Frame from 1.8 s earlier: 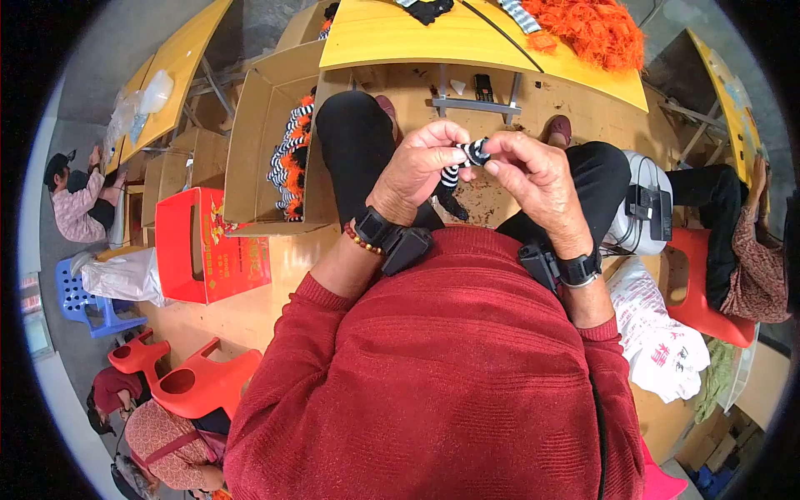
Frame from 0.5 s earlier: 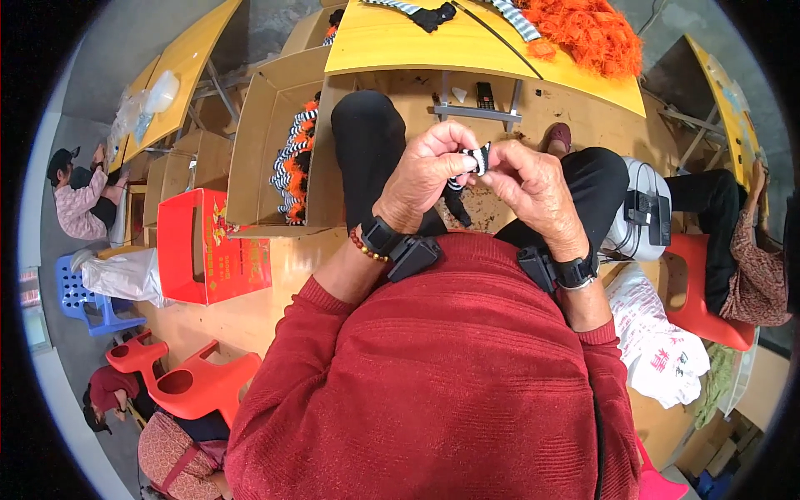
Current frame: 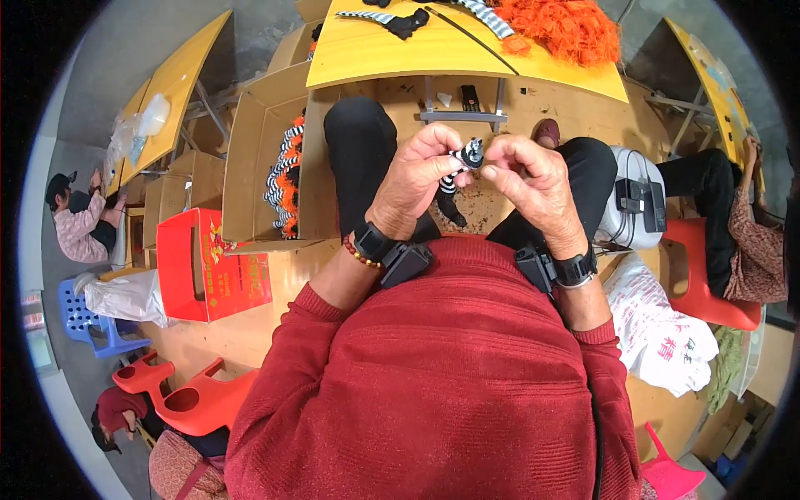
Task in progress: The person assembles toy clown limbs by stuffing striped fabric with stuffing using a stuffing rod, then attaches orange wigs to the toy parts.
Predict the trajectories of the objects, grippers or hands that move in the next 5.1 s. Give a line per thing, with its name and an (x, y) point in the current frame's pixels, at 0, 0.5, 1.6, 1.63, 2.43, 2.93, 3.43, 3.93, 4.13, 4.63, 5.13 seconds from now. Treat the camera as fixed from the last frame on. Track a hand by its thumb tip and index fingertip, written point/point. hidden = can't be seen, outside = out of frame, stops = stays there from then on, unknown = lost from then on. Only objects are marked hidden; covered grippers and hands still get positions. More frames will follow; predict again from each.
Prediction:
black-and-white striped fabric toy leg: (450, 181) (466, 186) (446, 202) (447, 199) (420, 187) (426, 188) (461, 159) (443, 180) (440, 183) (437, 181) (443, 185)
orange fluffy trim ring: (515, 45) (515, 45) (515, 45) (515, 45) (517, 51) (527, 58) (492, 145) (464, 138) (451, 135) stops
left hand: (460, 160)/(459, 148) (479, 162)/(481, 150) (469, 170)/(473, 164) (470, 167)/(474, 162) (426, 166)/(432, 169) (436, 169)/(440, 167) (461, 152)/(468, 145) (461, 158)/(463, 142) (460, 157)/(464, 140) (454, 154)/(451, 154) (453, 129)/(441, 128)
right hand: (488, 172)/(498, 165) (489, 184)/(514, 183) (467, 159)/(482, 166) (469, 155)/(483, 162) (527, 51)/(525, 44) (538, 64)/(546, 65) (505, 133)/(494, 145) (473, 134)/(471, 150) (466, 137)/(469, 152) (467, 144)/(469, 162) (442, 156)/(459, 157)

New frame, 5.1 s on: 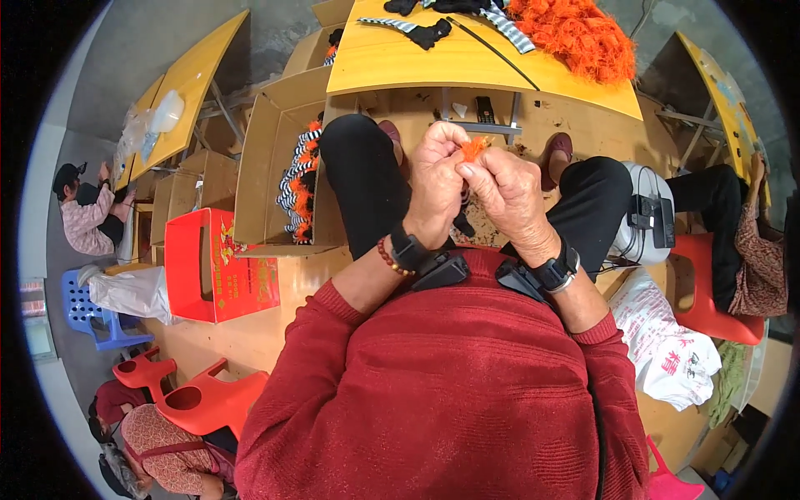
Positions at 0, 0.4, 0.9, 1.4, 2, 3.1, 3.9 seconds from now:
black-and-white striped fabric toy leg: (464, 200) (464, 191) (453, 192) (463, 190) (475, 190) (501, 171) (459, 150)
orange fluffy trim ring: (472, 150) (478, 144) (459, 158) (474, 162) (489, 171) (492, 197) (435, 181)
left hand: (475, 145)/(464, 143) (476, 151)/(474, 141) (455, 150)/(455, 137) (457, 155)/(463, 142) (469, 166)/(481, 160) (493, 194)/(506, 193) (457, 176)/(468, 167)
right hand: (464, 171)/(480, 172) (479, 163)/(487, 170) (503, 161)/(508, 165) (505, 167)/(515, 173) (534, 133)/(534, 142) (540, 123)/(536, 128) (525, 146)/(525, 149)

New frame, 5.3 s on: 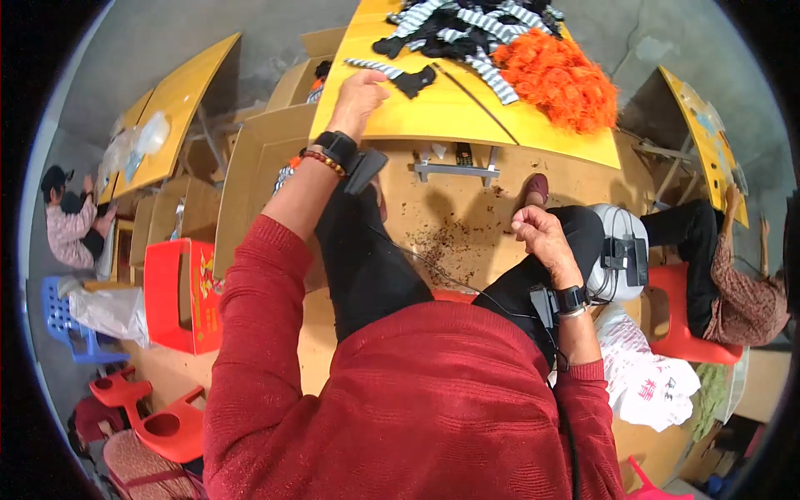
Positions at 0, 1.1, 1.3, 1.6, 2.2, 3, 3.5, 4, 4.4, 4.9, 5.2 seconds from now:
black-and-white striped fabric toy leg: (394, 74) (417, 109) (472, 167) (501, 201) (513, 235) (500, 247) (499, 250) (496, 249) (493, 253) (491, 229) (490, 208)
left hand: (385, 93)/(385, 82) (414, 115)/(424, 120) (470, 159)/(475, 154) (495, 195)/(499, 190) (510, 238)/(521, 225) (500, 235)/(499, 236) (497, 241)/(496, 239) (495, 242)/(495, 237) (494, 243)/(493, 242) (485, 217)/(481, 210) (484, 214)/(484, 207)
right hand: (516, 224)/(518, 227) (540, 228)/(539, 232) (522, 235)/(520, 238) (530, 225)/(525, 221) (512, 236)/(516, 232) (521, 245)/(513, 246) (512, 247)/(505, 246) (506, 248)/(498, 248) (502, 252)/(493, 250) (496, 229)/(492, 232) (489, 212)/(491, 215)

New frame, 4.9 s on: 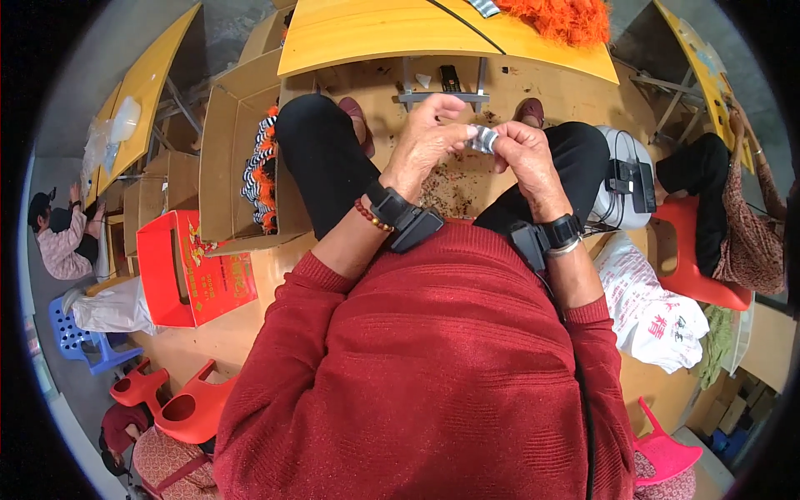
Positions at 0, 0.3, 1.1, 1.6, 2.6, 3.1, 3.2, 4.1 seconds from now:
black-and-white striped fabric toy leg: (482, 140) (480, 119) (476, 131) (471, 130) (471, 142) (465, 132) (470, 131) (459, 135)
left hand: (474, 127)/(470, 121) (473, 124)/(473, 119) (472, 127)/(474, 125) (466, 125)/(473, 124) (462, 131)/(467, 135) stops
right hand: (488, 141)/(485, 145) (479, 124)/(482, 128) (478, 128)/(478, 137) (476, 130)/(477, 131) (476, 141)/(482, 144) (482, 129)/(483, 127) (483, 130)/(481, 135) (459, 137)/(461, 145)

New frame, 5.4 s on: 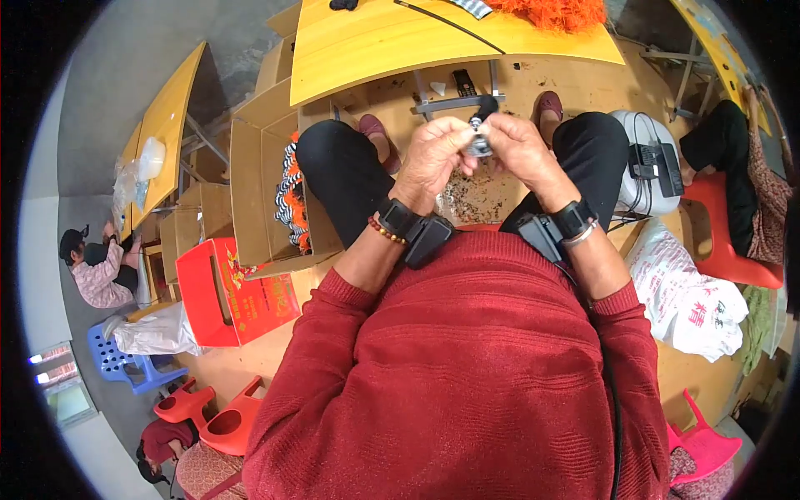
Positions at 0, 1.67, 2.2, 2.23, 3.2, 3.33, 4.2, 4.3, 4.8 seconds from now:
black-and-white striped fabric toy leg: (479, 135) (445, 130) (433, 138) (434, 136) (427, 111) (433, 110) (424, 113) (423, 113) (426, 124)
thin dark stuffing rod: (452, 24) (452, 24) (442, 20) (443, 19) (462, 103) (461, 119) (441, 123) (441, 125) (446, 131)
left hand: (466, 130)/(471, 136) (459, 115)/(464, 102) (414, 107)/(419, 97) (414, 105)/(418, 95) (397, 83)/(406, 78) (403, 78)/(413, 73) (393, 69)/(411, 67) (393, 67)/(411, 63) (400, 65)/(422, 64)
right hand: (479, 129)/(479, 145) (461, 144)/(458, 152) (478, 35)/(484, 33) (478, 36)/(485, 35) (520, 138)/(523, 139) (518, 147)/(523, 147) (482, 146)/(497, 153) (486, 145)/(500, 153) (501, 156)/(519, 160)

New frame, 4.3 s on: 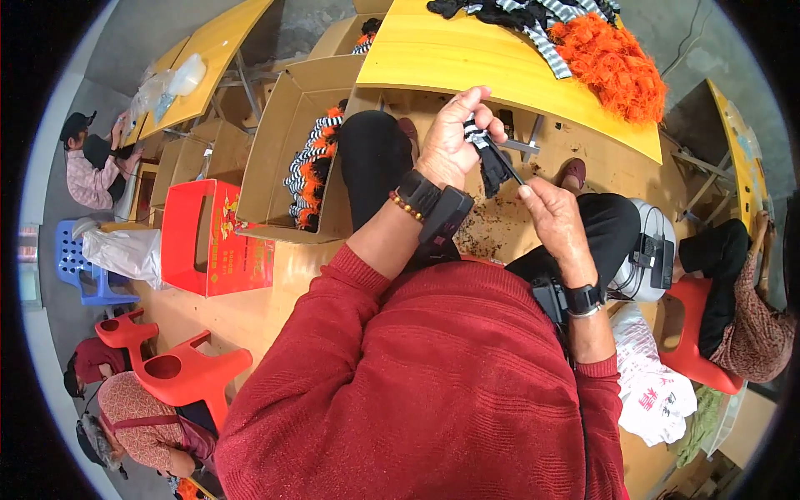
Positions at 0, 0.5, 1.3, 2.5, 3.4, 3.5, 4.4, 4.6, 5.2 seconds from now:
black-and-white striped fabric toy leg: (481, 142) (482, 154) (455, 130) (451, 126) (455, 136) (454, 136) (451, 119) (462, 120) (466, 130)
thin dark stuffing rod: (504, 162) (507, 170) (489, 162) (501, 177) (499, 188) (498, 185) (490, 170) (497, 172) (495, 174)
left hand: (473, 90)/(488, 94) (483, 92)/(501, 100) (446, 82)/(460, 91) (433, 77)/(454, 88) (444, 80)/(469, 96) (448, 83)/(473, 99) (454, 91)/(485, 112) (472, 99)/(494, 120) (447, 91)/(466, 100)
right hand: (524, 193)/(532, 204) (534, 207)/(547, 216) (518, 200)/(525, 211) (537, 217)/(546, 229) (536, 228)/(548, 238) (533, 226)/(546, 237) (509, 197)/(508, 217) (507, 189)/(511, 207) (508, 196)/(508, 216)

